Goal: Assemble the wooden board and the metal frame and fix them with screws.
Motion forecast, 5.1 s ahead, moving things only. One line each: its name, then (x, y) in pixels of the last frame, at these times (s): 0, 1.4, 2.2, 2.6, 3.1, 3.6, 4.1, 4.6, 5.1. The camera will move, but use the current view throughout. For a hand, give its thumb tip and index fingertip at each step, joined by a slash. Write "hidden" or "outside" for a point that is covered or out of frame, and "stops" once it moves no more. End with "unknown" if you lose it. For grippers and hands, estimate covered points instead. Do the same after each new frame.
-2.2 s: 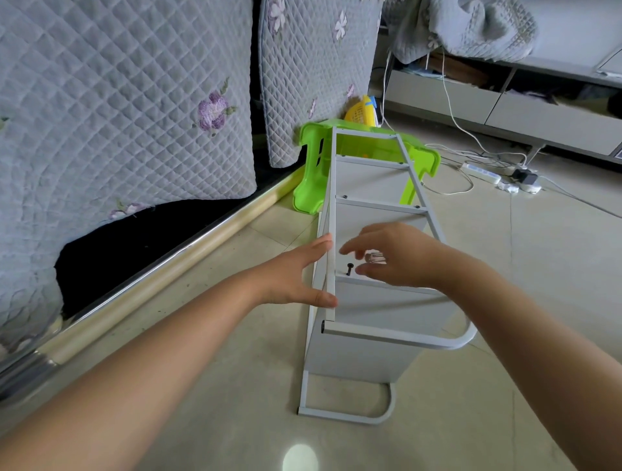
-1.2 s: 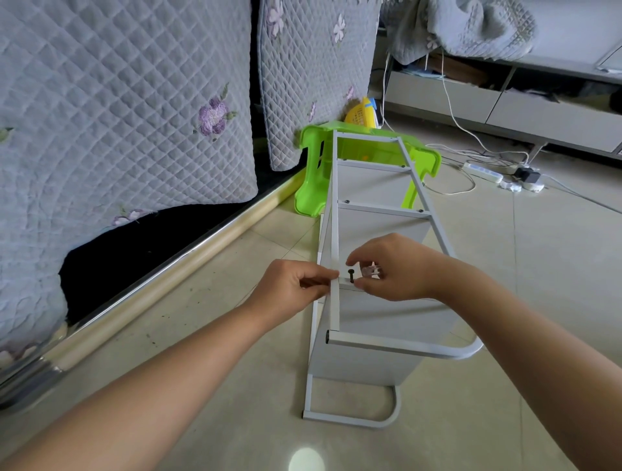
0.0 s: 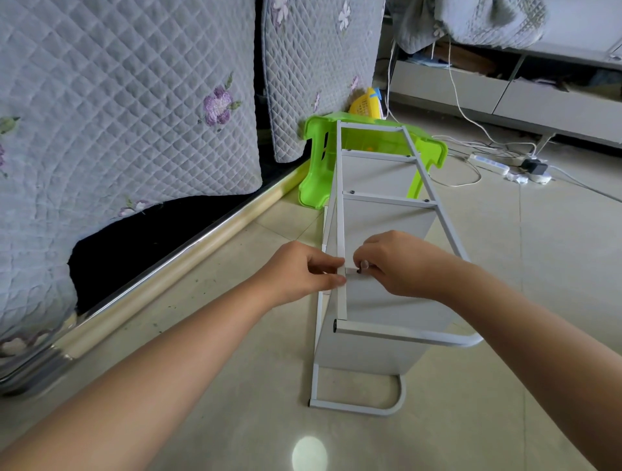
white metal-framed shelf: (381, 296) (383, 296) (383, 292) (383, 285) stops
clear-handled screwdriver: (364, 265) (354, 261) (380, 257) (418, 239) (402, 223) (396, 227) (392, 228) (379, 225) (386, 225)
left hand: (343, 276)/(342, 254) (343, 276)/(344, 255) (342, 274)/(342, 244) (343, 273)/(343, 234) stops
right hand: (360, 257)/(352, 260) (357, 258)/(358, 264) (356, 257)/(345, 255) (389, 194)/(392, 220) (397, 172)/(402, 215) (385, 180)/(395, 221) (380, 181)/(393, 223) (374, 182)/(383, 198) (389, 189)/(389, 198)

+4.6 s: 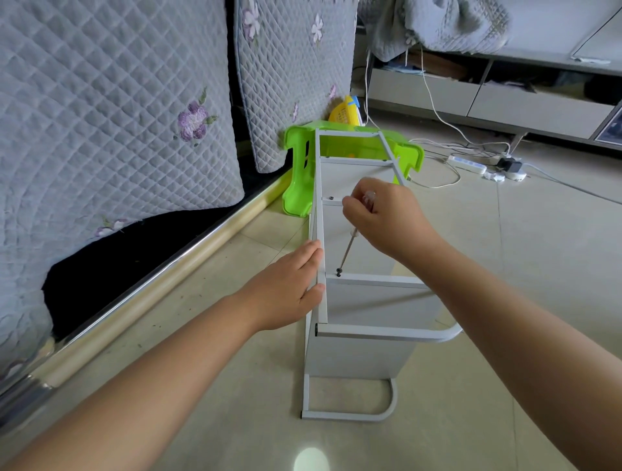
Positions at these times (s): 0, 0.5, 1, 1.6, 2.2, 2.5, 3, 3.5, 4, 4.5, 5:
clear-handled screwdriver: (355, 233) (360, 233) (357, 237) (356, 236) (358, 238) (354, 240) (366, 236) (361, 245) (354, 243) (356, 236) (344, 239)
right hand: (347, 191)/(357, 206) (360, 198)/(361, 207) (352, 207)/(367, 209) (348, 200)/(358, 209) (339, 205)/(368, 215) (345, 216)/(348, 215) (376, 222)/(376, 220) (360, 213)/(366, 215) (341, 207)/(353, 212) (341, 200)/(361, 204) (335, 210)/(339, 206)

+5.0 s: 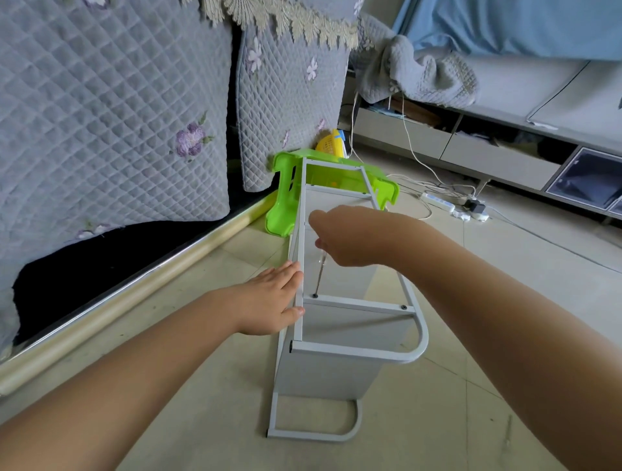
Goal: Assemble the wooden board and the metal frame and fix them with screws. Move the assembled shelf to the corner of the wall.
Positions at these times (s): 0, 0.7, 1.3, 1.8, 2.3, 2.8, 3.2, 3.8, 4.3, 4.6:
white metal-framed shelf: (339, 312) (339, 313) (340, 314) (340, 312) (340, 313) (344, 314) (352, 272) (351, 273) (343, 309) (342, 307)
clear-handled screwdriver: (323, 260) (340, 261) (325, 267) (328, 266) (355, 256) (435, 324) (424, 391) (440, 401) (444, 411) (444, 411)
left hand: (303, 304)/(302, 266) (304, 308)/(302, 266) (303, 310)/(301, 266) (303, 308)/(300, 265) (303, 306)/(302, 266) (418, 282)/(414, 255) (423, 301)/(415, 275) (428, 304)/(412, 277) (318, 295)/(294, 282) (308, 305)/(297, 302)
right hand: (316, 233)/(320, 230) (333, 231)/(354, 244) (315, 235)/(325, 236) (328, 248)/(327, 253) (361, 241)/(371, 261) (446, 328)/(440, 324) (438, 403)/(434, 404) (449, 415)/(454, 410) (397, 311)/(392, 294) (387, 360)/(378, 335)

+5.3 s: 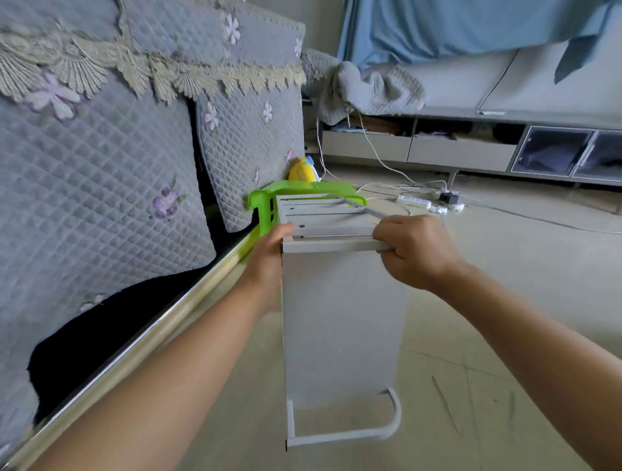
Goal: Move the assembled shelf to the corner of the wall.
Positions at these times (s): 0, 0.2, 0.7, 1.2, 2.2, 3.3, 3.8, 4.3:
white metal-framed shelf: (340, 291) (352, 289) (339, 219) (366, 122) (409, 163) (371, 157) (374, 138) (393, 119)
left hand: (297, 226)/(315, 235) (298, 177)/(311, 188) (301, 94)/(322, 98) (330, 59)/(343, 51) (426, 123)/(422, 159) (307, 153)/(302, 164) (278, 130)/(268, 140) (309, 104)/(299, 110)
right hand: (390, 244)/(388, 251) (400, 183)/(401, 190) (393, 107)/(399, 96) (427, 45)/(430, 29) (510, 142)/(505, 129) (452, 126)/(462, 136) (459, 121)/(466, 131) (509, 106)/(511, 122)

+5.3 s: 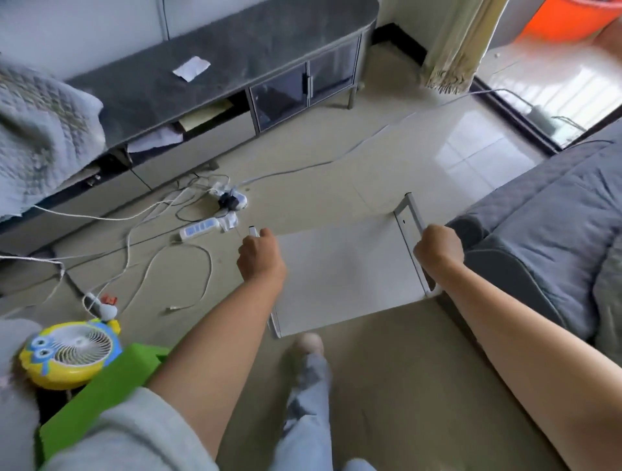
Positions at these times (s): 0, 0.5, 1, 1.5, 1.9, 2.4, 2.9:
white metal-framed shelf: (342, 272) (399, 121) (430, 22) outside outside outside outside
left hand: (254, 246)/(256, 238) (335, 89)/(337, 82) (376, 2)/(378, 1) outside outside outside outside
right hand: (427, 244)/(425, 242) (473, 108)/(473, 99) (486, 8)/outside outside outside outside outside

